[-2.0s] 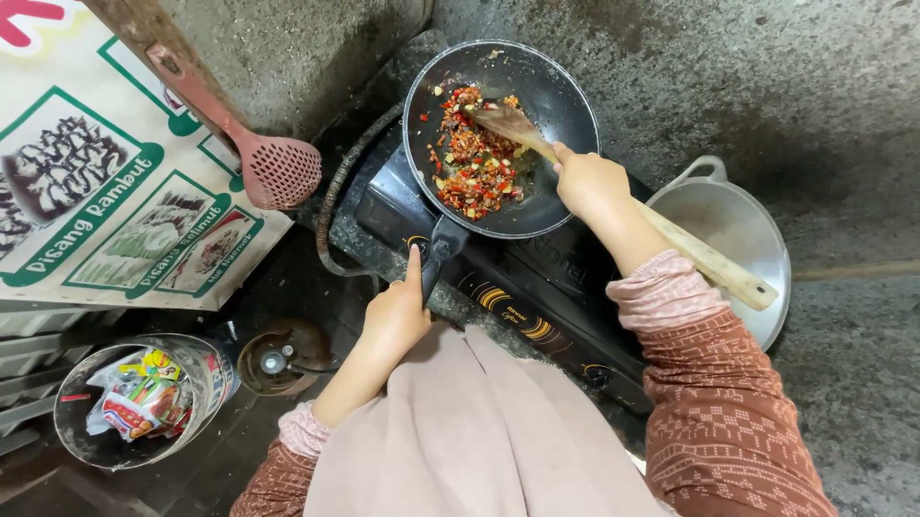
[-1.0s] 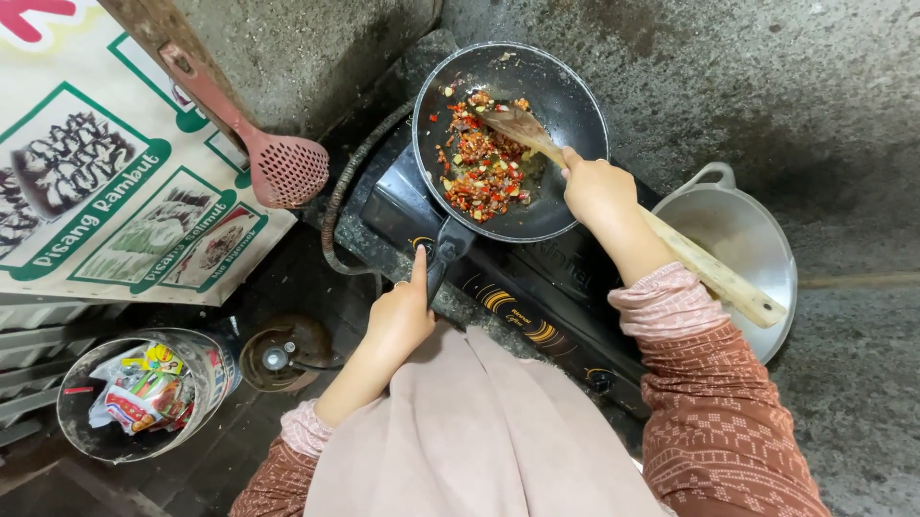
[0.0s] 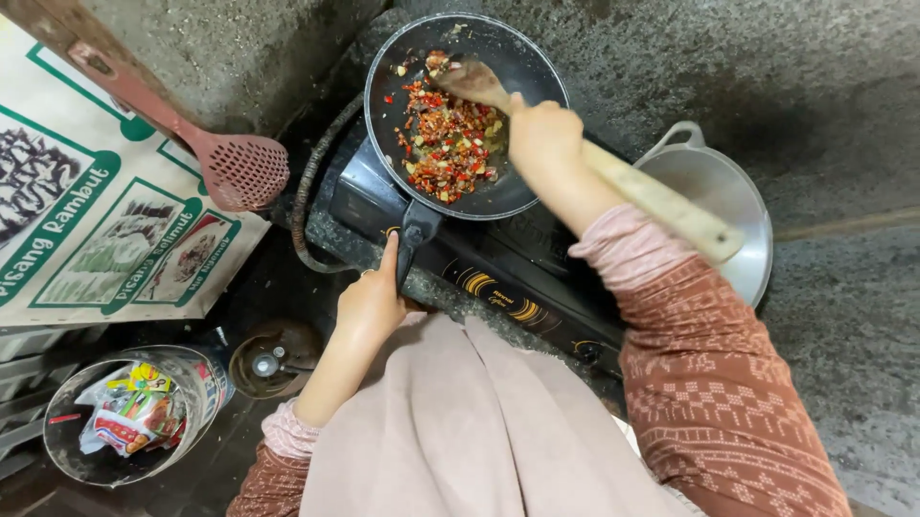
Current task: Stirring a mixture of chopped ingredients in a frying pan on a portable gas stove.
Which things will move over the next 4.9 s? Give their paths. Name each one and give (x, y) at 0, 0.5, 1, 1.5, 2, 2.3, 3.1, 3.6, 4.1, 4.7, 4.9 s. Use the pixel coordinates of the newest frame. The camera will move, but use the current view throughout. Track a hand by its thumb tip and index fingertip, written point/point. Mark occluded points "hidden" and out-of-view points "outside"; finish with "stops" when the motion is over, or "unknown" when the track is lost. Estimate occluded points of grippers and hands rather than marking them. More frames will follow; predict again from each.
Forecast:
long wooden spatula: (582, 154) (584, 156) (606, 169) (639, 201) (547, 195) (595, 198) (692, 179) (581, 171) (568, 185) (605, 203) (609, 193)
chopped chili and garlic mixture: (448, 135) (448, 141) (457, 137) (453, 132) (454, 109) (457, 103) (454, 109) (441, 112) (444, 115) stops
left hand: (416, 302)/(391, 231) (389, 296)/(386, 227) (400, 296)/(388, 232) stops
right hand: (525, 131)/(516, 93) (531, 131)/(521, 99) (518, 157)/(513, 153) (548, 188)/(543, 174) (499, 165)/(491, 152) (548, 165)/(542, 150) (608, 170)/(602, 155) (529, 140)/(523, 124) (521, 158)/(517, 142) (538, 177)/(533, 158) (542, 161)/(539, 150)

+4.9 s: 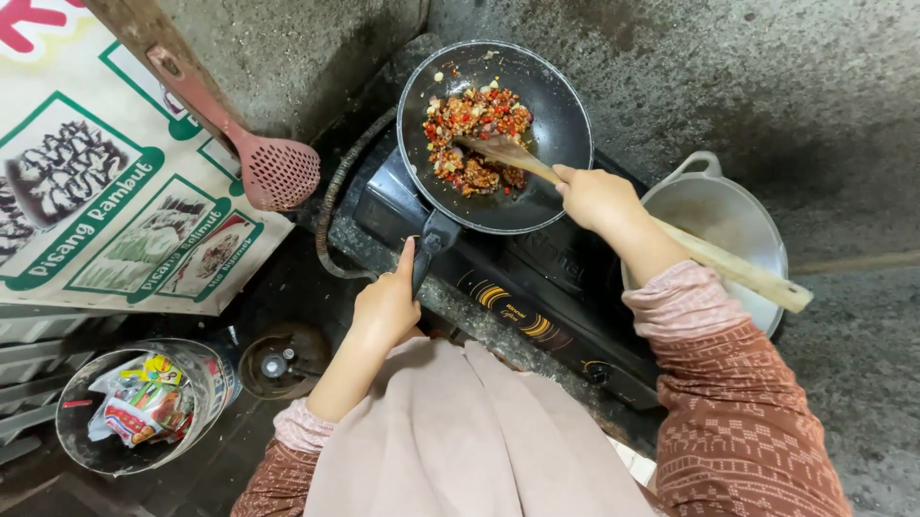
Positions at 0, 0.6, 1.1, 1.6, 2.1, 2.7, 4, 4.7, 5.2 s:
long wooden spatula: (625, 215) (603, 202) (630, 192) (610, 183) (605, 170) (617, 213) (688, 233) (622, 227) (638, 205)
right hand: (562, 182)/(559, 171) (542, 173)/(536, 156) (571, 156)/(567, 143) (542, 151)/(542, 142) (538, 136)/(540, 131) (554, 177)/(546, 165) (584, 200)/(581, 188) (559, 192)/(553, 182) (575, 173)/(572, 157)

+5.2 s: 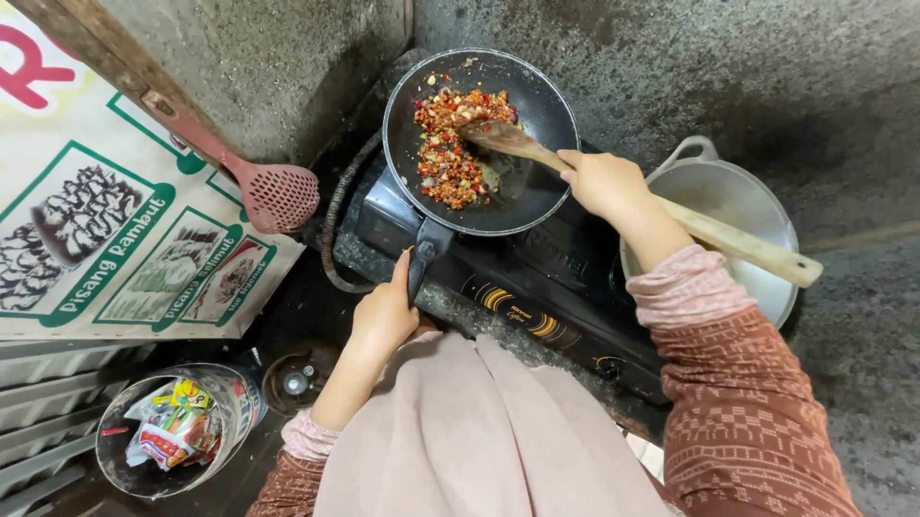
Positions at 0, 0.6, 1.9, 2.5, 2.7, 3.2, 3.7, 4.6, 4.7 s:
long wooden spatula: (632, 197) (650, 170) (633, 210) (570, 189) (566, 165) (614, 171) (669, 189) (564, 186) (591, 191)
chopped chili and garlic mixture: (459, 144) (444, 144) (465, 147) (463, 144) (464, 142) (462, 144) (470, 163) (467, 146) (470, 144)
right hand: (566, 170)/(563, 155) (569, 155)/(563, 137) (541, 194)/(537, 187) (530, 163)/(523, 157) (534, 137)/(526, 135) (560, 135)/(560, 142) (567, 187)/(560, 180) (525, 162)/(517, 155) (546, 161)/(541, 154)

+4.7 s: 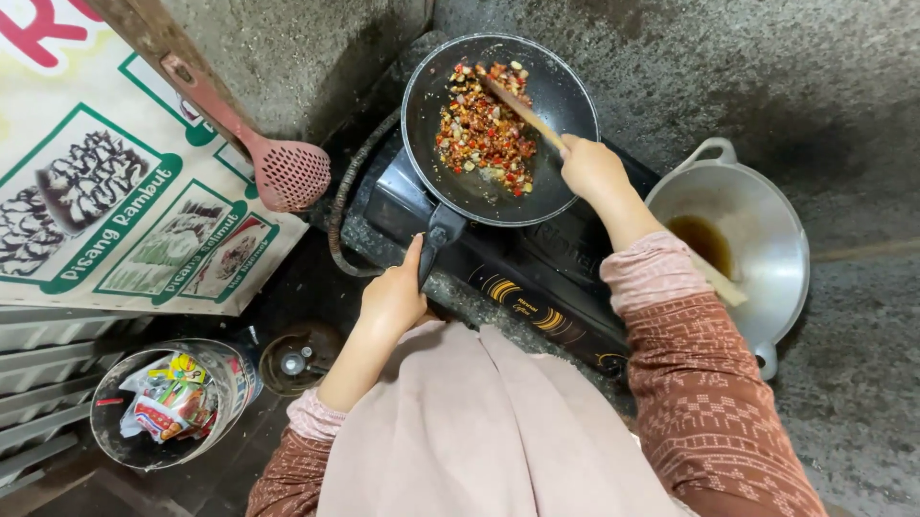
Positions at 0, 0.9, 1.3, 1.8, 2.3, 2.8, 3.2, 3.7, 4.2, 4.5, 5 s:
long wooden spatula: (607, 184) (652, 222) (608, 203) (606, 181) (635, 224) (671, 218) (602, 188) (592, 203) (652, 219) (676, 266) (627, 262)
chopped chili and garlic mixture: (486, 129) (484, 121) (480, 111) (472, 130) (476, 130) (478, 127) (480, 119) (473, 128) (473, 129) (470, 129) (458, 123)
right hand: (563, 151)/(557, 143) (561, 201)/(553, 192) (558, 172)/(553, 159) (559, 146)/(550, 141) (560, 195)/(556, 176) (565, 205)/(557, 193) (561, 152)/(559, 139) (535, 172)/(534, 157) (570, 192)/(568, 172) (623, 245)/(616, 194) (657, 316)/(668, 257)

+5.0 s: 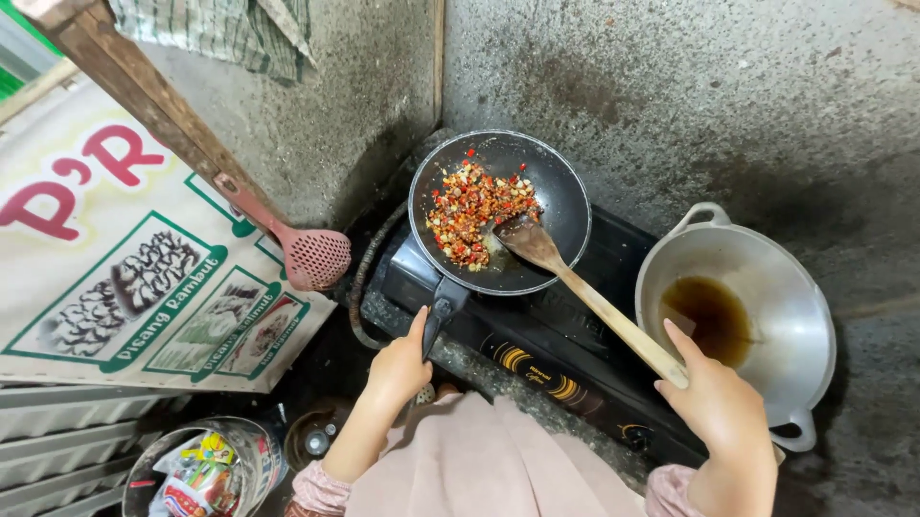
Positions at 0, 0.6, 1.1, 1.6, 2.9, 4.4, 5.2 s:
long wooden spatula: (630, 332) (615, 313) (609, 325) (575, 313) (560, 227) (599, 289) (595, 233)
chopped chili and garlic mixture: (476, 210) (476, 210) (476, 210) (476, 210) (498, 196) stops
right hand: (664, 385)/(669, 326) (666, 388)/(670, 326) (667, 413)/(673, 345) (641, 412)/(648, 350) (601, 269)/(604, 256) (601, 293)/(606, 277) (594, 241)/(600, 234)

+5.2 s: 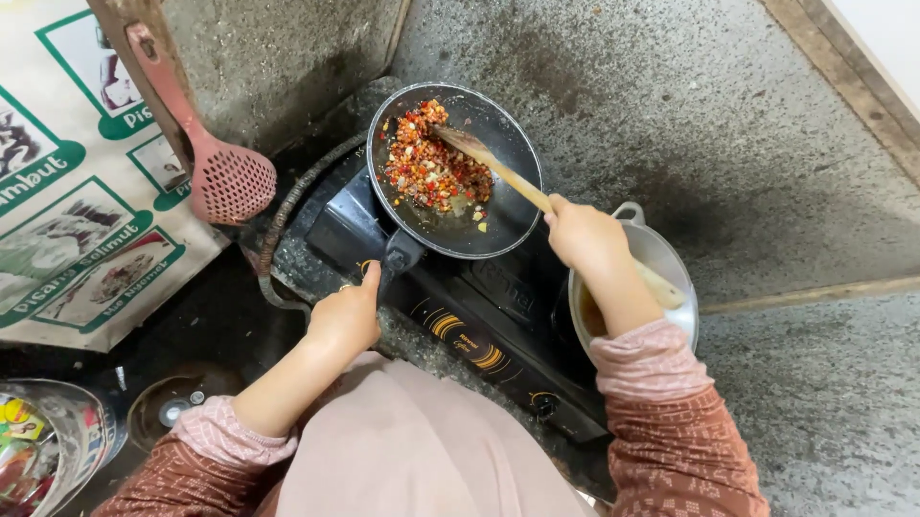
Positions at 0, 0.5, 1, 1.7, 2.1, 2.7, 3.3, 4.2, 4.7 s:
long wooden spatula: (549, 208) (554, 224) (621, 239) (523, 233) (528, 248) (537, 231) (572, 205) (533, 243) (541, 251)
right hand: (549, 215)/(551, 210) (552, 228)/(551, 211) (616, 241)/(610, 227) (538, 250)/(533, 235) (537, 262)/(533, 239) (561, 248)/(557, 234) (578, 224)/(576, 197) (545, 258)/(538, 238) (553, 262)/(543, 245)

